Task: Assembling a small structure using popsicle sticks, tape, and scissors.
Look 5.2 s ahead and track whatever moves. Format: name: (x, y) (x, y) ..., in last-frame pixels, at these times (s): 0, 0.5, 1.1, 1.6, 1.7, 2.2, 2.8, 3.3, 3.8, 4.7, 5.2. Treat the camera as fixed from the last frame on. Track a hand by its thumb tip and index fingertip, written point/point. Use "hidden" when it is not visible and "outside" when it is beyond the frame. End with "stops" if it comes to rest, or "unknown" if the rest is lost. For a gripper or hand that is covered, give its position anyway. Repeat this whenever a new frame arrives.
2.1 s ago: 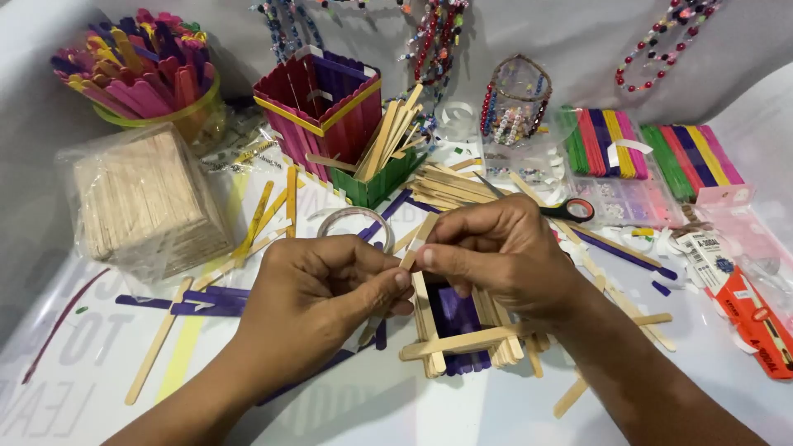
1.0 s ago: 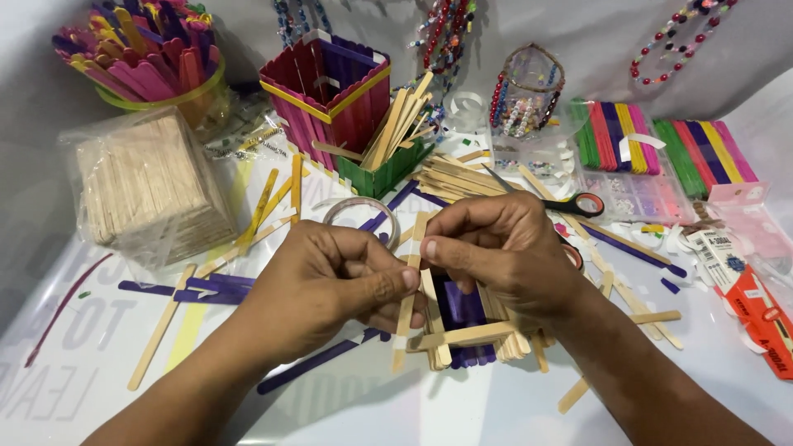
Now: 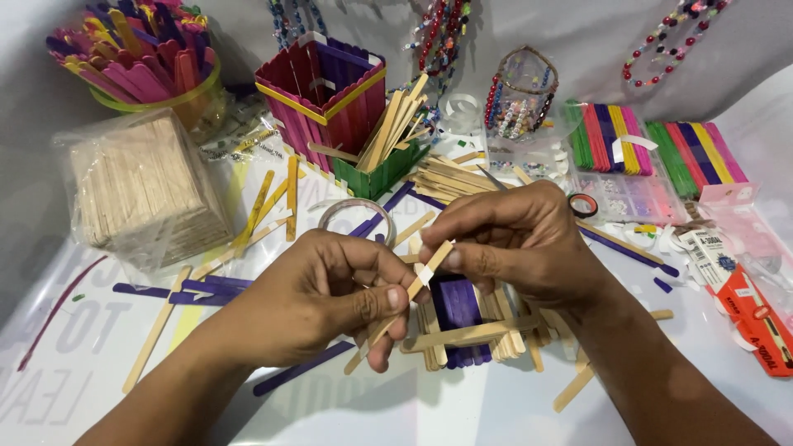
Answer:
plain wooden popsicle stick: (399, 307) (397, 332) (390, 323) (391, 308) (389, 310) (388, 321) (387, 347) (394, 340) (373, 344) (414, 330) (428, 276)
left hand: (412, 300)/(419, 314) (410, 294)/(421, 302) (414, 293)/(403, 318) (404, 284)/(414, 295) (409, 284)/(408, 297) (411, 293)/(406, 313) (401, 316)/(407, 313) (405, 291)/(399, 296) (383, 279)/(382, 280) (415, 340)/(440, 333) (421, 290)/(405, 277)
right hand: (444, 259)/(428, 234) (427, 278)/(421, 272) (420, 280)/(424, 282) (426, 264)/(428, 259) (422, 268)/(426, 265) (415, 277)/(417, 278) (422, 293)/(417, 289) (416, 272)/(409, 260) (435, 289)/(434, 285) (444, 273)/(438, 263) (422, 273)/(427, 275)

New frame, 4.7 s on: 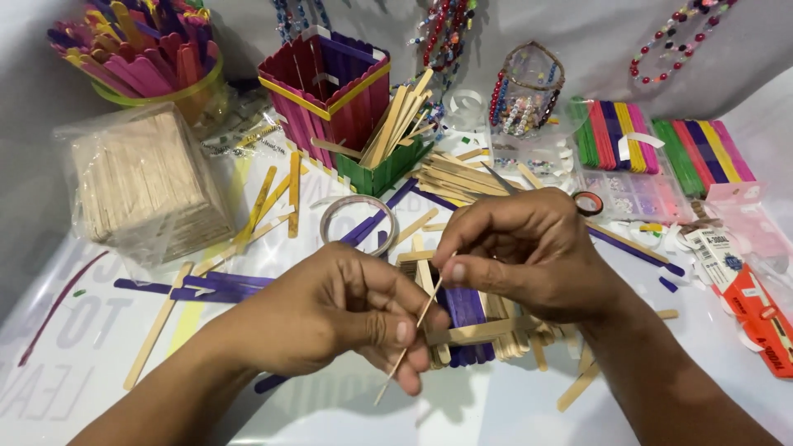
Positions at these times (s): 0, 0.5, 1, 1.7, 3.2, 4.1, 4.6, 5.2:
plain wooden popsicle stick: (415, 328) (429, 274) (448, 224) (448, 238) (455, 230) (450, 206) (442, 251) (464, 233)
left hand: (416, 339)/(441, 332) (422, 288)/(406, 275) (430, 299)/(422, 296) (421, 296)/(425, 294) (420, 294)/(420, 298) (411, 272)/(409, 280) (402, 293)/(404, 281) (311, 243)/(324, 234)
right hand: (446, 271)/(440, 261) (423, 271)/(429, 273) (439, 258)/(437, 250) (439, 278)/(431, 264) (424, 279)/(425, 265) (427, 257)/(417, 234) (433, 288)/(413, 268) (487, 270)/(476, 250)

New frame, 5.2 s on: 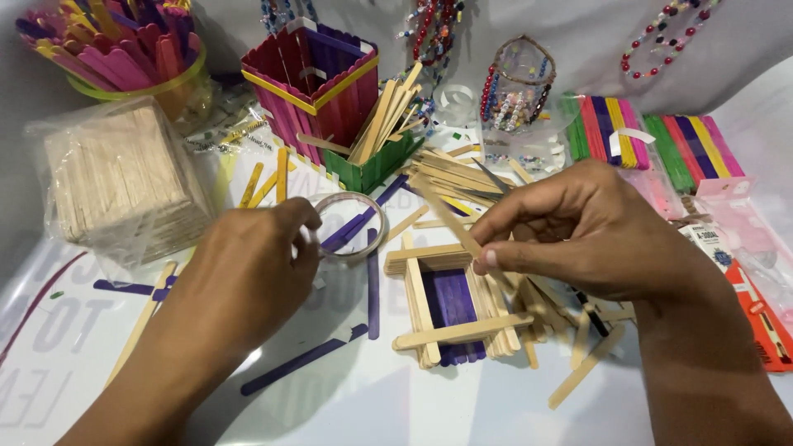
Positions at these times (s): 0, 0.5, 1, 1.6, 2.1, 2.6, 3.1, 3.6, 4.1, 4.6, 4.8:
plain wooden popsicle stick: (456, 229) (409, 253) (409, 284) (446, 306) (515, 215) (468, 227) (421, 244) (409, 244) (414, 253) stops
square popsicle stick structure with purple base: (455, 307) (455, 307) (455, 307) (455, 307) (447, 296) (428, 290) (421, 299) stops
left hand: (300, 240)/(314, 231) (403, 262)/(409, 255) (415, 276)/(413, 287) (410, 278)/(416, 300) (382, 314)/(366, 321) (379, 321)/(348, 301) (368, 292)/(364, 272) (359, 265)/(340, 285) (359, 266)/(357, 274) (350, 273)/(350, 280) (351, 274)/(343, 283)
right hand: (479, 267)/(468, 247) (420, 284)/(415, 281) (438, 254)/(440, 228) (503, 251)/(504, 240) (580, 176)/(583, 151) (537, 202)/(527, 182) (480, 225)/(471, 210) (468, 235)/(459, 218) (467, 248)/(462, 242) stops

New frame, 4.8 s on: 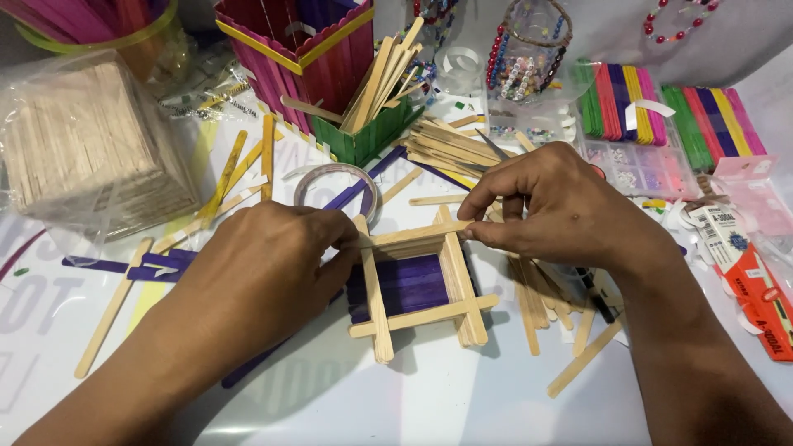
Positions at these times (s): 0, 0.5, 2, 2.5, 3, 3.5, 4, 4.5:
left hand: (341, 254)/(333, 264) (347, 261)/(345, 257) (339, 247)/(308, 270) (355, 245)/(317, 269) (349, 247)/(324, 268) (347, 259)/(323, 270) (349, 256)/(338, 253) (336, 205)/(335, 183)
right hand: (467, 233)/(463, 225) (484, 243)/(460, 212) (458, 237)/(452, 232) (403, 243)/(392, 240) (414, 241)/(388, 242) (467, 195)/(455, 185) (512, 141)/(509, 133) (517, 227)/(528, 235)

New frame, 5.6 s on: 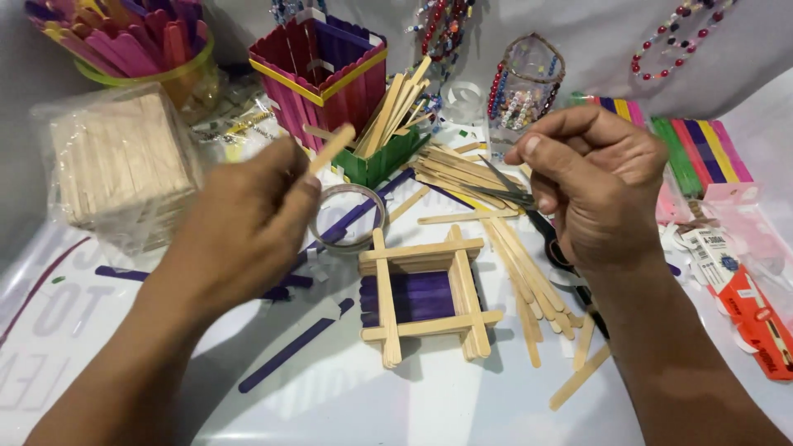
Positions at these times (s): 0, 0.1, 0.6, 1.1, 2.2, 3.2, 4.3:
plain wooden popsicle stick: (310, 170) (311, 184) (328, 200) (397, 352) (273, 203) (349, 202) (395, 250)
thin roll of white tape: (347, 217) (348, 217) (339, 190) (437, 223) (454, 249) (532, 250) (499, 255)
left hand: (316, 185)/(308, 208) (331, 206)/(308, 218) (326, 220)/(318, 210) (389, 307)/(354, 321) (384, 237)/(294, 255) (365, 213)/(385, 159) (409, 253)/(427, 248)
right hand: (528, 136)/(528, 137) (528, 140)/(528, 141) (490, 167)/(486, 159) (467, 190)/(446, 210) (422, 249)/(413, 198) (446, 249)/(469, 250) (428, 253)/(438, 252)

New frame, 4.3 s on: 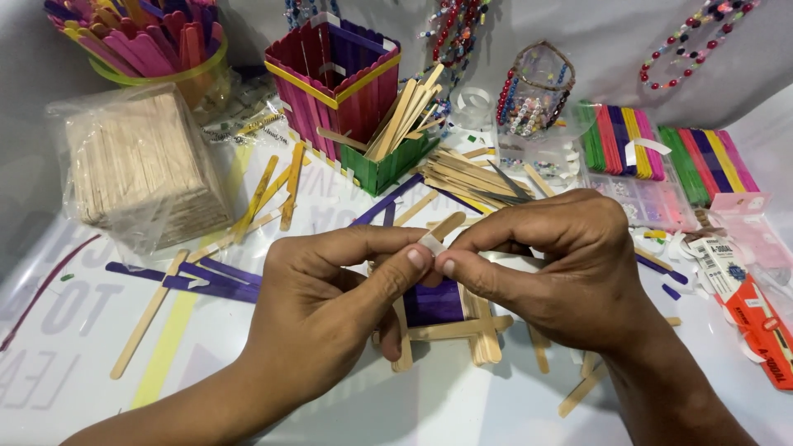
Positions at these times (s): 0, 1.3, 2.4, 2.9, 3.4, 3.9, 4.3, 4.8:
plain wooden popsicle stick: (409, 254) (408, 261) (404, 263) (413, 297) (421, 282) (427, 297) (417, 285) (415, 279)
thin roll of white tape: (511, 260) (496, 266) (488, 268) (505, 280) (517, 268) (509, 247) (514, 263) (503, 259)
left hand: (424, 256)/(440, 252) (418, 256)/(428, 274) (409, 249)/(427, 262) (416, 280)/(472, 245) (446, 291)/(442, 277) (432, 275)/(434, 282) (430, 269)/(427, 275) (428, 277)/(427, 267)
right hand: (442, 257)/(452, 256) (430, 261)/(444, 270) (425, 264)/(440, 270) (444, 292)/(454, 278) (440, 266)/(457, 257) (452, 268)/(456, 242) (459, 299)/(432, 237) (441, 272)/(442, 259)

